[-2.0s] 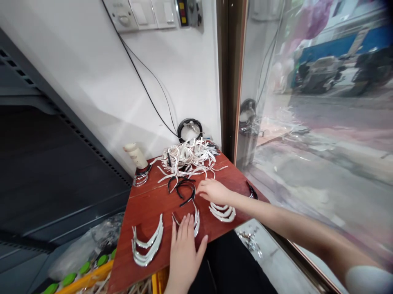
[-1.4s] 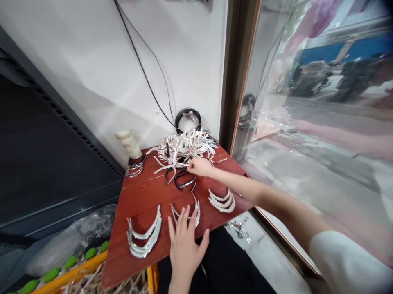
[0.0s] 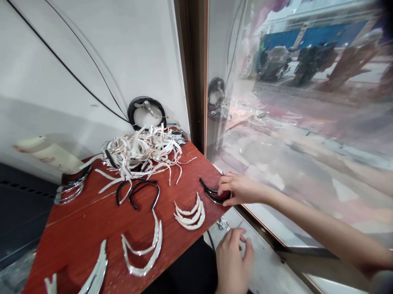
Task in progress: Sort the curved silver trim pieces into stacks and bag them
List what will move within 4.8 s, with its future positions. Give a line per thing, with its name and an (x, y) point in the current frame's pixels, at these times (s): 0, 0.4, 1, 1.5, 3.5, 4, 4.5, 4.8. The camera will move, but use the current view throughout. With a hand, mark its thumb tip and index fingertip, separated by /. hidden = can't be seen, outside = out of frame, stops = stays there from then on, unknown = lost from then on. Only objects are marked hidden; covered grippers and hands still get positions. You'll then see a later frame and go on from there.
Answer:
bunch of black and silver curved trim pieces: (216, 197) (222, 231) outside hidden hidden hidden hidden hidden
left hand: (243, 239)/(246, 233) (228, 243)/(228, 233) outside outside unknown
right hand: (223, 203)/(219, 196) (229, 248)/(228, 257) (214, 210)/(214, 210) outside (138, 186)/(140, 187) (140, 189)/(141, 190) (121, 221)/(118, 219) outside

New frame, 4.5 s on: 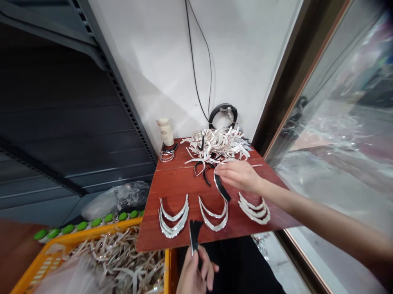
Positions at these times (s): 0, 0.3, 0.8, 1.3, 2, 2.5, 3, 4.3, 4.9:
bunch of black and silver curved trim pieces: (195, 235) (200, 219) (202, 233) (197, 246) (202, 246) (212, 254) (212, 275) (219, 277) (222, 280)
right hand: (220, 178)/(214, 177) (212, 246)/(207, 250) (212, 169)/(210, 167) (213, 166)/(213, 167) (212, 245)/(203, 244) (215, 287)/(204, 257) (213, 283)/(202, 282) outside (230, 290)/outside

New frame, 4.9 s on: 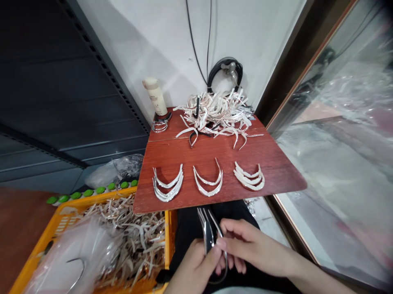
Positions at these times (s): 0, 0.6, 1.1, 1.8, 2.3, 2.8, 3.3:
bunch of black and silver curved trim pieces: (209, 237) (202, 234) (201, 233) (203, 240) (201, 236) (205, 258) (195, 278)
left hand: (219, 243)/(225, 271) (198, 235)/(209, 249) (199, 241)/(211, 255) (224, 258)/(229, 254) (225, 255)/(226, 239) (226, 286)/(213, 285) outside/(193, 289)
right hand: (216, 246)/(223, 251) (208, 266)/(216, 257) (207, 277)/(213, 258) (210, 245)/(208, 226) (210, 250)/(201, 228) (208, 286)/(195, 245) outside/(201, 288)

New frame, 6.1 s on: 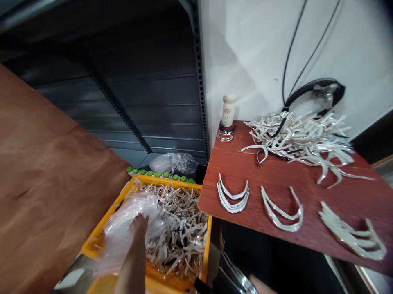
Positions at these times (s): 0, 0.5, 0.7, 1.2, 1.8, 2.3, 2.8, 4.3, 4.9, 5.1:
bunch of black and silver curved trim pieces: hidden hidden hidden (256, 267) (276, 266) (276, 267) (276, 264) (277, 264) (276, 264) (282, 264)
small clear plastic bag: hidden (142, 221) (147, 226) (212, 256) (247, 245) (248, 245) (249, 247) (249, 244) stops
left hand: (149, 215)/(144, 215) (147, 217)/(143, 218) (151, 225)/(148, 224) outside/(232, 275) (266, 273)/(259, 268) (261, 270)/(265, 277) (264, 266)/(265, 275) (263, 278)/(263, 277) (261, 276)/(261, 276) (258, 272)/(260, 274)

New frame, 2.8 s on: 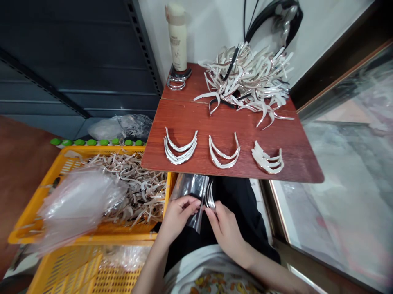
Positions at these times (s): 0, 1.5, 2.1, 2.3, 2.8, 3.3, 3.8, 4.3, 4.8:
bunch of black and silver curved trim pieces: (210, 198) (211, 198) (210, 198) (214, 197) (199, 215) (194, 209) (196, 205) (195, 211) (195, 202)
small clear plastic bag: (191, 192) (191, 190) (191, 190) (191, 190) (187, 192) (182, 199) (186, 195) (185, 197) (190, 199)
left hand: (200, 203)/(201, 208) (199, 211)/(199, 210) (198, 210)/(198, 210) (196, 208)/(197, 209) (190, 201)/(191, 202) (182, 206)/(181, 208) (188, 205)/(185, 209) (190, 205)/(186, 211) (192, 216)/(188, 227)
right hand: (210, 210)/(209, 217) (209, 210)/(210, 217) (208, 210)/(209, 216) (214, 212)/(211, 219) (205, 231)/(210, 234) (201, 226)/(207, 227) (195, 217)/(196, 216) (204, 221)/(205, 214) (198, 221)/(200, 224)

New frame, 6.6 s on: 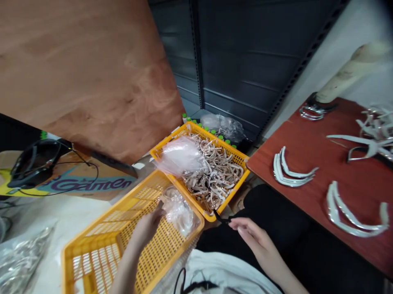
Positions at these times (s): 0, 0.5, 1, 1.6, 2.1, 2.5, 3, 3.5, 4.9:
bunch of black and silver curved trim pieces: (167, 206) (175, 206) hidden hidden hidden hidden hidden hidden hidden
curved silver trim piece: hidden hidden hidden outside outside (374, 193) (358, 189) (343, 197) (344, 212)
left hand: (162, 213)/(165, 215) (183, 222)/(184, 220) (305, 212)/(318, 213) (321, 210)/(332, 211) (323, 211)/(335, 214) (329, 216)/(343, 211) (327, 215)/(346, 216) (327, 215)/(346, 216) (332, 218)/(351, 216)
right hand: (240, 227)/(231, 224) (245, 230)/(236, 230) outside/(384, 240) outside outside outside (358, 194)/(357, 191) (350, 206)/(349, 208) outside

